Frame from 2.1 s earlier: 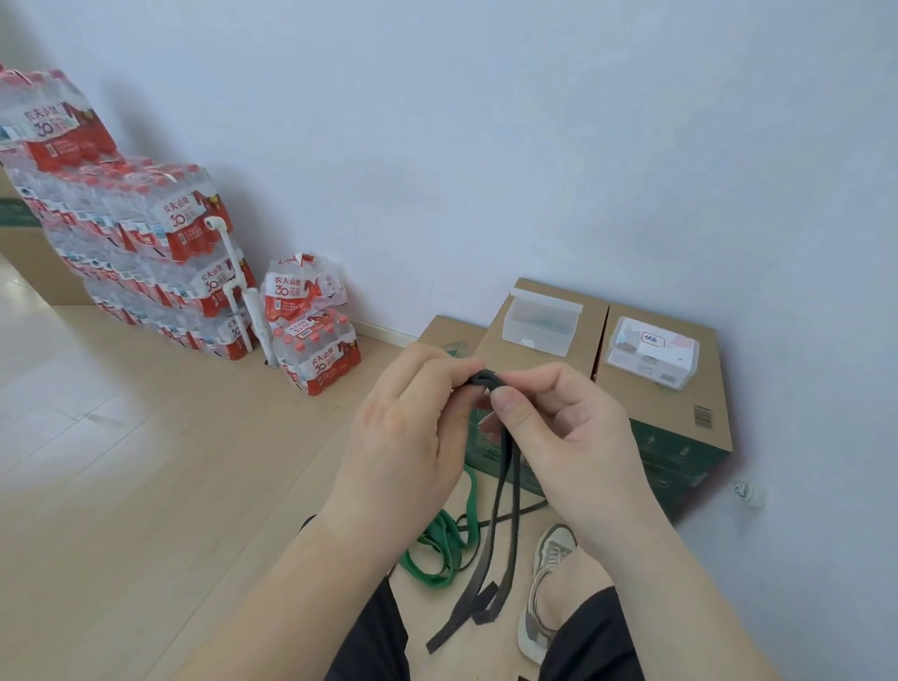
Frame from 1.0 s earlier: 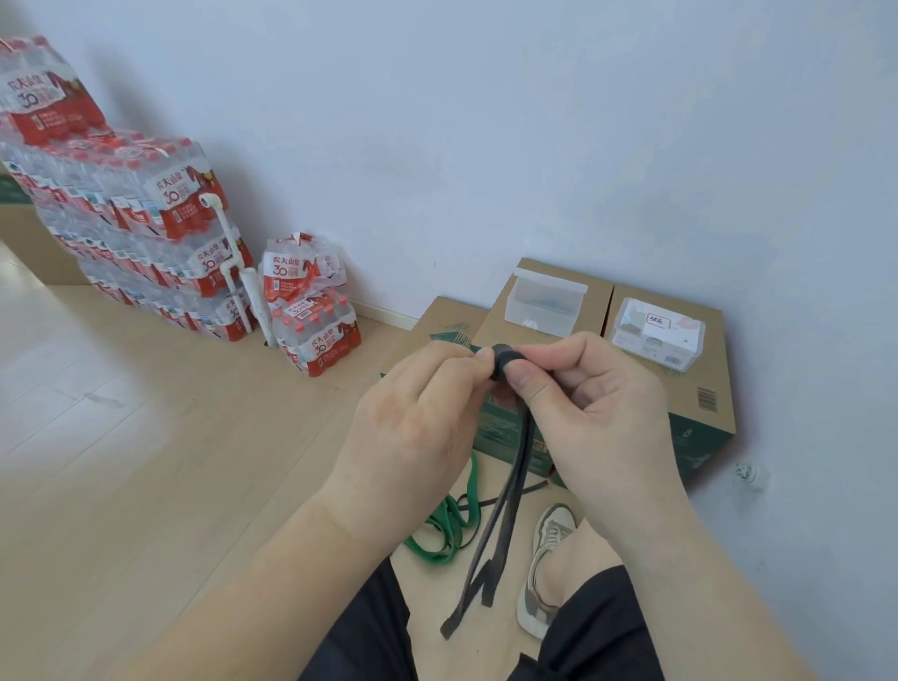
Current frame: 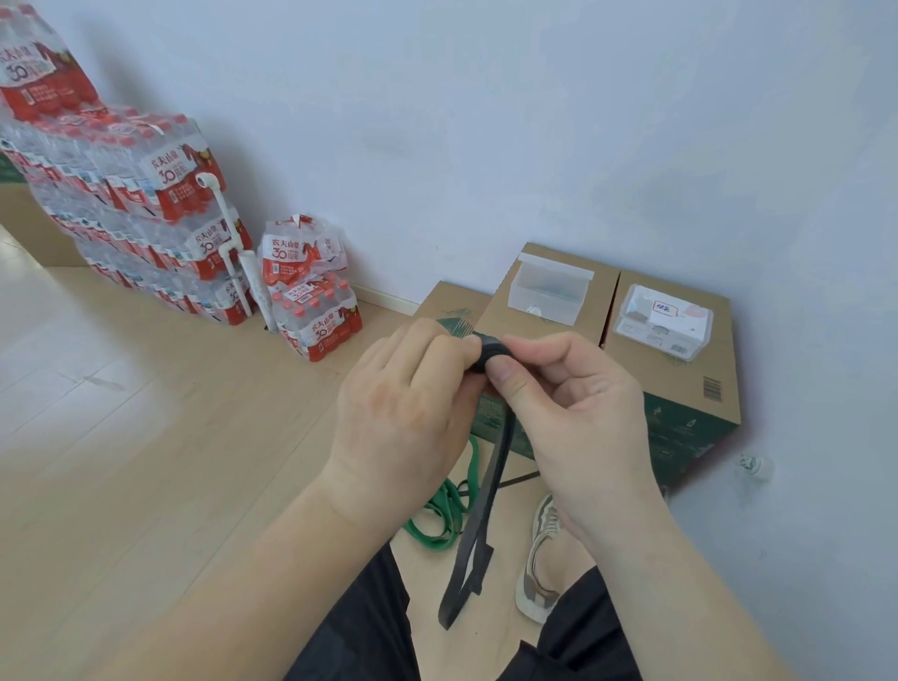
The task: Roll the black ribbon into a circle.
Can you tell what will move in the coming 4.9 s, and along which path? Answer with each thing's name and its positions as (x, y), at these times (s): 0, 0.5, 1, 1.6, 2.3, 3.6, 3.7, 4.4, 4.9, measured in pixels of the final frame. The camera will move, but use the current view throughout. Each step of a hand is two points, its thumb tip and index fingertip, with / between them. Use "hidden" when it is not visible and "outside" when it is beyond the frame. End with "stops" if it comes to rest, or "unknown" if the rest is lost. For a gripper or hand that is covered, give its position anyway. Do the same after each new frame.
black ribbon: (490, 352) (493, 360) (478, 363) (488, 370) (493, 355) (516, 383) (501, 379) (509, 394) (500, 371)
left hand: (469, 352)/(464, 353) (465, 365)/(477, 333) (464, 360)/(465, 334) (454, 382)/(476, 335) (468, 373)/(473, 344) (469, 391)/(495, 340) (482, 390)/(479, 345) (469, 393)/(497, 341) (503, 389)/(468, 367)
right hand: (493, 370)/(503, 358) (504, 361)/(493, 346) (489, 375)/(499, 350) (476, 379)/(493, 346) (507, 362)/(495, 345) (503, 396)/(523, 335) (491, 386)/(515, 350) (528, 386)/(516, 373) (518, 386)/(510, 337)

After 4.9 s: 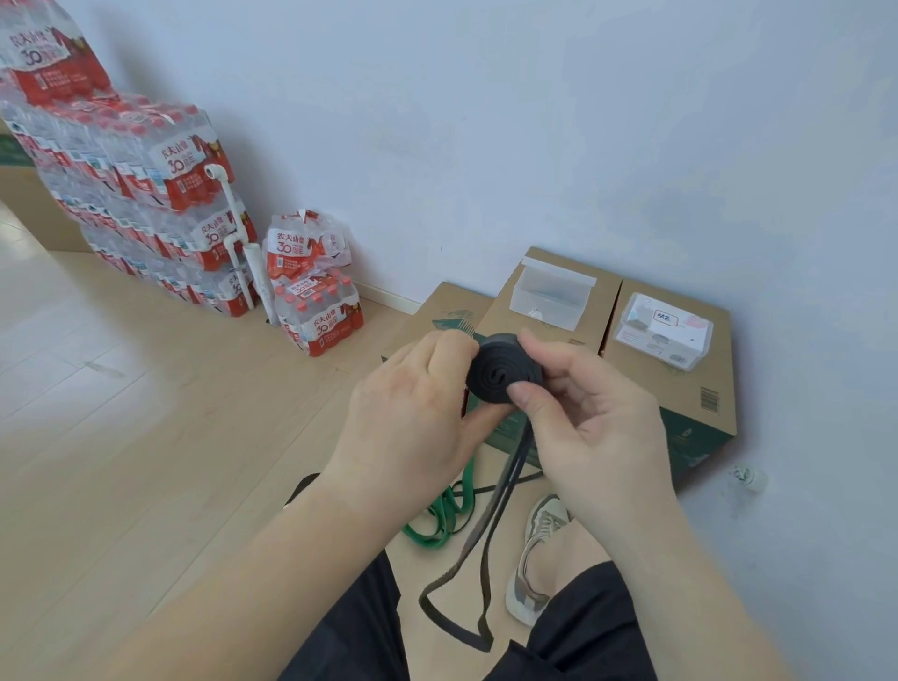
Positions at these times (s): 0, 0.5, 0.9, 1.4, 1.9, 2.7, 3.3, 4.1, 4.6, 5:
black ribbon: (501, 371) (501, 384) (509, 366) (501, 364) (504, 391) (476, 381) (467, 338) (462, 330) (456, 359) (450, 339)
left hand: (503, 389)/(469, 367) (483, 391)/(486, 342) (496, 399)/(476, 340) (513, 392)/(477, 331) (484, 407)/(504, 355) (455, 395)/(459, 355) (462, 357)/(451, 320) (454, 340)/(454, 314) (453, 362)/(455, 344) (438, 345)/(439, 329)
right hand: (517, 387)/(512, 338) (507, 374)/(534, 331) (534, 372)/(517, 337) (527, 373)/(538, 343) (516, 394)/(497, 375) (496, 385)/(495, 346) (490, 335)/(465, 311) (481, 334)/(461, 310) (467, 366)/(461, 358) (465, 350)/(456, 325)

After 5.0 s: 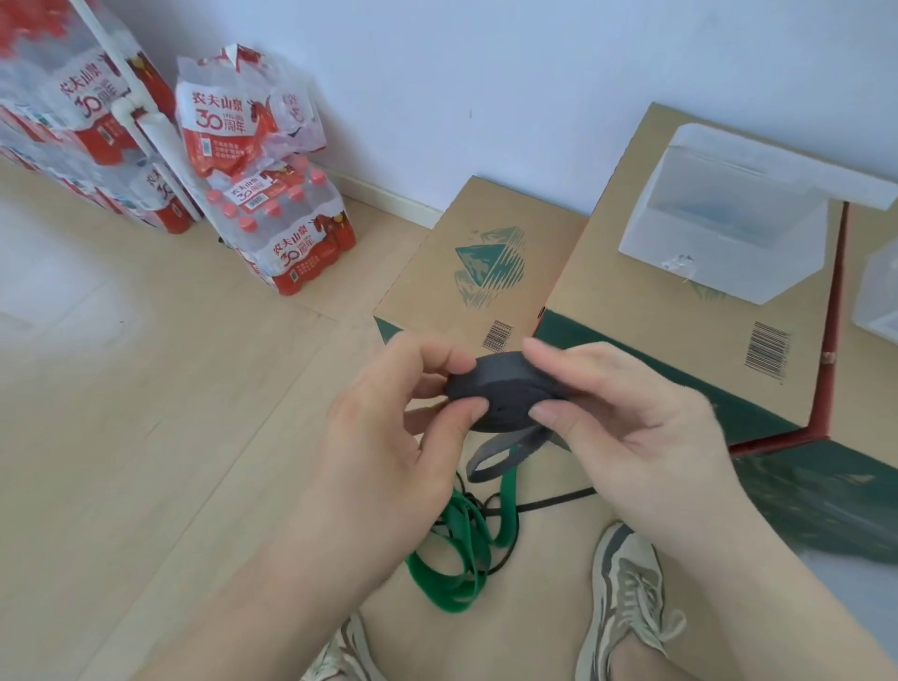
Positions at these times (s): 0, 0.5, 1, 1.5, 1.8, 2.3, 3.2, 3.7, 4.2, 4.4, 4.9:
black ribbon: (507, 392) (510, 404) (507, 415) (505, 414) (515, 387) (520, 412) (531, 389) (535, 433) (516, 417) (510, 429) (511, 439)
left hand: (471, 401)/(475, 375) (479, 406)/(488, 389) (484, 419)/(497, 389) (495, 422)/(517, 366) (478, 393)/(489, 358) (495, 416)/(511, 348) (486, 383)/(515, 353) (510, 424)/(546, 364) (491, 421)/(507, 370) (488, 420)/(498, 390) (491, 430)/(521, 379)
right hand: (543, 408)/(526, 354) (535, 414)/(530, 370) (536, 427)/(518, 365) (552, 422)/(510, 369) (552, 398)/(560, 347) (563, 409)/(528, 372) (573, 396)/(576, 361) (548, 411)/(538, 384) (550, 408)/(532, 368) (537, 422)/(514, 391) (528, 421)/(513, 402)

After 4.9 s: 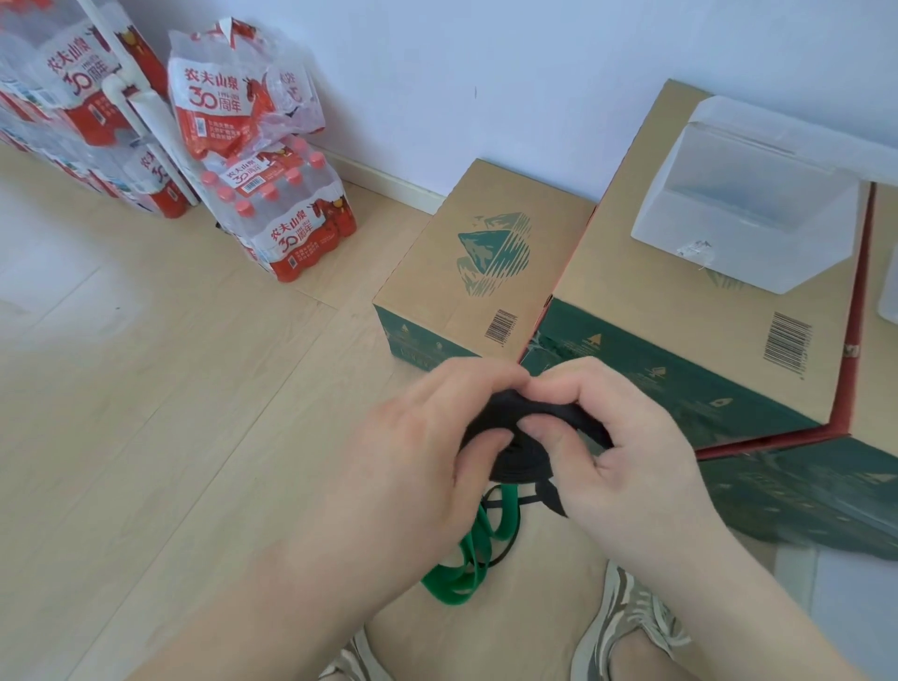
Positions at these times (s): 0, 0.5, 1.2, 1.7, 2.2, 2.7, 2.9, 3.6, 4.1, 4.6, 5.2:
black ribbon: (516, 435) (521, 422) (530, 448) (517, 455) (503, 424) (509, 462) (508, 452) (500, 423) (518, 444) (513, 464) (596, 444)
left hand: (495, 425)/(528, 371) (483, 415)/(505, 376) (496, 437)/(506, 398) (494, 438)/(511, 401) (471, 414)/(490, 372) (489, 447)/(511, 413) (490, 453)/(513, 416) (456, 400)/(487, 359) (481, 418)/(500, 382) (501, 444)/(526, 393) (576, 414)/(603, 367)
right hand: (534, 416)/(518, 396) (556, 394)/(542, 379) (543, 419)/(538, 396) (524, 426)/(526, 396) (535, 409)/(534, 377) (517, 451)/(520, 434) (519, 452)/(519, 435) (549, 392)/(554, 371) (543, 415)/(537, 382) (528, 427)/(530, 405) (630, 407)/(649, 384)

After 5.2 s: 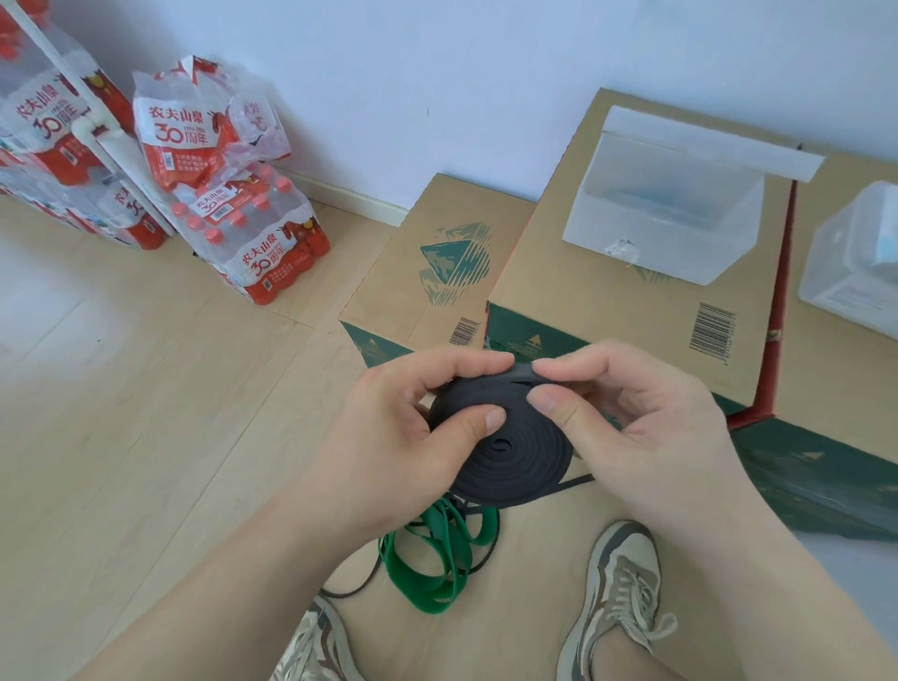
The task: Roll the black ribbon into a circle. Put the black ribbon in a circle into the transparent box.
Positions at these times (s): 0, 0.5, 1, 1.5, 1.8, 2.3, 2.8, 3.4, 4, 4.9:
black ribbon: (502, 438) (680, 446) (851, 378) (836, 391) (809, 348) (769, 280) (685, 337) (683, 344) (658, 349) (682, 351)
transparent box with hinged lid: (673, 197) (673, 197) (662, 199) (648, 292) (644, 256) (639, 272) (643, 280) (633, 287) (631, 290) (615, 296)
left hand: (488, 411)/(508, 365) (655, 410)/(680, 369) (662, 254)/(684, 208) (682, 318)/(696, 321) (656, 332)/(682, 207) (651, 349)/(649, 192) (650, 373)/(652, 204) (659, 396)/(655, 271) (651, 401)/(679, 270) (656, 394)/(681, 278)
right hand: (532, 401)/(540, 378) (689, 425)/(716, 418) (873, 361)/outside (868, 357)/outside (846, 319)/outside (819, 270)/(880, 237) (725, 297)/(712, 274) (714, 296)/(696, 280) (698, 302)/(695, 303) (758, 322)/(753, 307)

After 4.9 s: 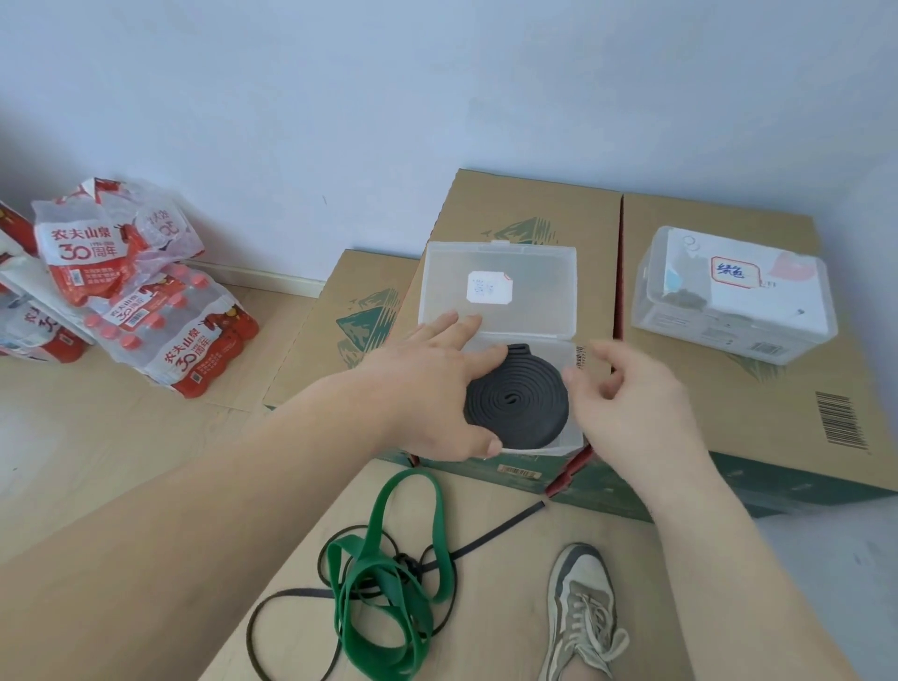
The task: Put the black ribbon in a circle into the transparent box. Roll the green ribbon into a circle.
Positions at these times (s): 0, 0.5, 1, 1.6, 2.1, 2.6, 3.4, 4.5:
black ribbon: (514, 399) (524, 401) (524, 404) (510, 389) (533, 319) (540, 297) stops
transparent box with hinged lid: (498, 344) (481, 338) (481, 338) (480, 330) (512, 276) (533, 260) stops
green ribbon: (387, 579) (387, 579) (387, 579) (387, 579) (387, 579) (387, 579) (384, 588) (317, 615)
left hand: (502, 439)/(513, 334) (533, 431)/(531, 361) (538, 437)/(531, 380) (525, 426)/(520, 371) (495, 335)/(509, 346) (449, 436)/(462, 403) (356, 554)/(356, 522) (307, 574)/(285, 480)
right hand: (570, 363)/(573, 348) (564, 383)/(561, 362) (568, 386)/(560, 398) (568, 367)/(560, 378) (576, 356)/(587, 326) (501, 425)/(502, 429) (423, 545)/(438, 543) (323, 544)/(306, 488)

